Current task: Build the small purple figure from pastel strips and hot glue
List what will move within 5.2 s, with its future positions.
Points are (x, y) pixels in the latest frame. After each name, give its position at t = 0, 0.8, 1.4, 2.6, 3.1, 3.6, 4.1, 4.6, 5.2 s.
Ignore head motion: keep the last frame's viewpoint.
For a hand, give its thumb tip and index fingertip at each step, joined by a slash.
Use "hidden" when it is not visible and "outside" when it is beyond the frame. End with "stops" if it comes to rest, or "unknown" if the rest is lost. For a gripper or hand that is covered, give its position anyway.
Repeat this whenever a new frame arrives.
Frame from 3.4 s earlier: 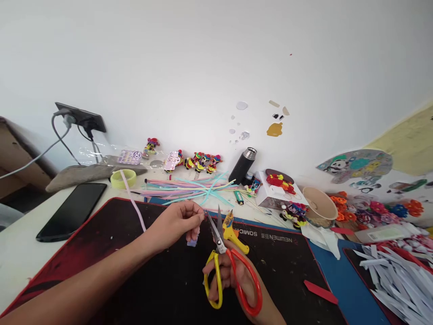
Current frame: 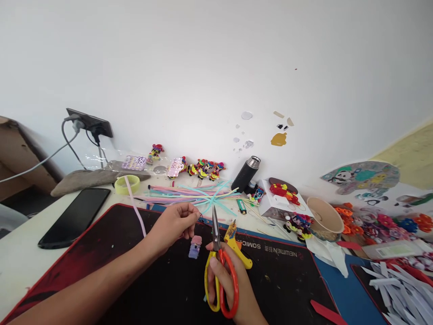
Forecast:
red and yellow handled scissors: (218, 255) (206, 267) (207, 256) (208, 258) stops
small dark pipe cleaner piece: (201, 215) (204, 220) (208, 225) stops
left hand: (205, 214)/(199, 218) (202, 218)/(198, 223) (207, 227)/(203, 232) (208, 228)/(203, 230) (211, 226)/(203, 229) (212, 224)/(202, 229) (211, 224)/(203, 229) stops
right hand: (213, 254)/(206, 248) (209, 263)/(194, 262) (208, 250)/(195, 256) (204, 253)/(194, 260) (204, 256)/(194, 258) (202, 258)/(193, 259) (202, 255)/(194, 262) stops

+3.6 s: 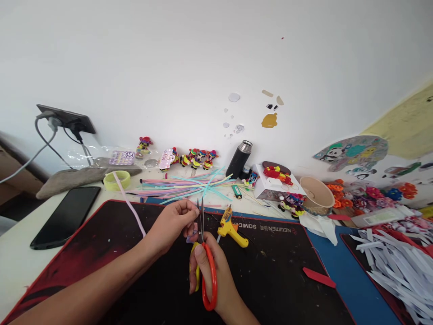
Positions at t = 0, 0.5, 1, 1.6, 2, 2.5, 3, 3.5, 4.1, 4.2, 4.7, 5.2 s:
red and yellow handled scissors: (202, 243) (204, 242) (205, 242) (206, 242) (206, 243) (207, 244) (206, 246) (207, 247) (209, 248) (220, 244) (269, 243) (258, 239)
small dark pipe cleaner piece: (200, 210) (201, 211) (202, 212) (203, 213) (204, 213) (204, 215) (203, 215) (202, 217) (202, 217) (201, 215) (204, 218) (204, 219)
left hand: (204, 210)/(196, 215) (204, 210)/(197, 216) (205, 211)/(198, 216) (207, 212)/(199, 217) (207, 212)/(200, 217) (208, 213)/(200, 218) (208, 214)/(200, 219) (204, 220)/(199, 220) (203, 220)/(198, 221) (205, 218)/(198, 219) (210, 219)/(202, 222) (209, 220)/(202, 224)
right hand: (195, 242)/(189, 245) (196, 240)/(190, 247) (197, 241)/(191, 248) (197, 241)/(193, 248) (199, 243)/(194, 246) (199, 245)/(194, 247) (194, 246)/(194, 250) (195, 244)/(195, 251) (196, 240)/(198, 249) (211, 236)/(209, 244) (259, 239)/(259, 237) (250, 234)/(246, 234)

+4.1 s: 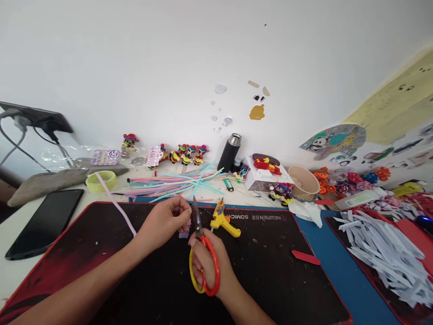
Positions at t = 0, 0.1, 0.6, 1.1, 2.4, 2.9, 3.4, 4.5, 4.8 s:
red and yellow handled scissors: (201, 241) (212, 236) (261, 231) (250, 228) (255, 232) stops
small dark pipe cleaner piece: (192, 211) (191, 210) (194, 212) (194, 214) (199, 216) stops
left hand: (194, 214)/(189, 215) (195, 212)/(189, 214) (200, 213)/(192, 216) (200, 214)/(193, 219) (200, 214)/(197, 219) (199, 217)/(200, 218) (198, 217)/(202, 221) (204, 218)/(199, 221) (207, 219)/(199, 221)
right hand: (187, 235)/(190, 243) (202, 229)/(201, 237) (250, 228)/(251, 226) (241, 224)/(238, 225) (198, 215)/(200, 221) stops

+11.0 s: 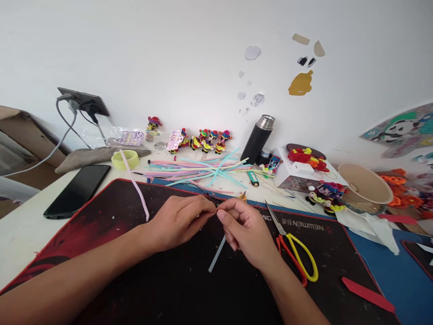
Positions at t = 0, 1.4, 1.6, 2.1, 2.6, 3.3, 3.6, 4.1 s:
left hand: (209, 212)/(214, 214) (218, 212)/(219, 211) (219, 210)/(216, 213) (221, 207)/(213, 211) (221, 210)/(215, 214) stops

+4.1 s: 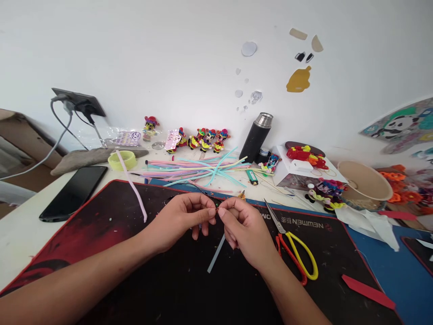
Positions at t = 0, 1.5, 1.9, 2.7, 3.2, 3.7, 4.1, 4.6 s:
small dark pipe cleaner piece: (217, 209) (211, 219) (209, 222) (214, 213) (213, 212) (212, 212) (214, 212) (216, 211)
left hand: (221, 210)/(214, 214) (211, 222)/(208, 226) (207, 226)/(206, 228) (217, 216)/(211, 217) (218, 210)/(211, 215) (217, 215)/(209, 217) (218, 213)/(212, 216) (220, 213)/(215, 215)
right hand: (218, 207)/(219, 215) (210, 219)/(214, 224) (210, 222)/(212, 227) (214, 211)/(217, 218) (212, 211)/(216, 217) (212, 211)/(215, 218) (212, 212)/(217, 219) (213, 210)/(220, 219)

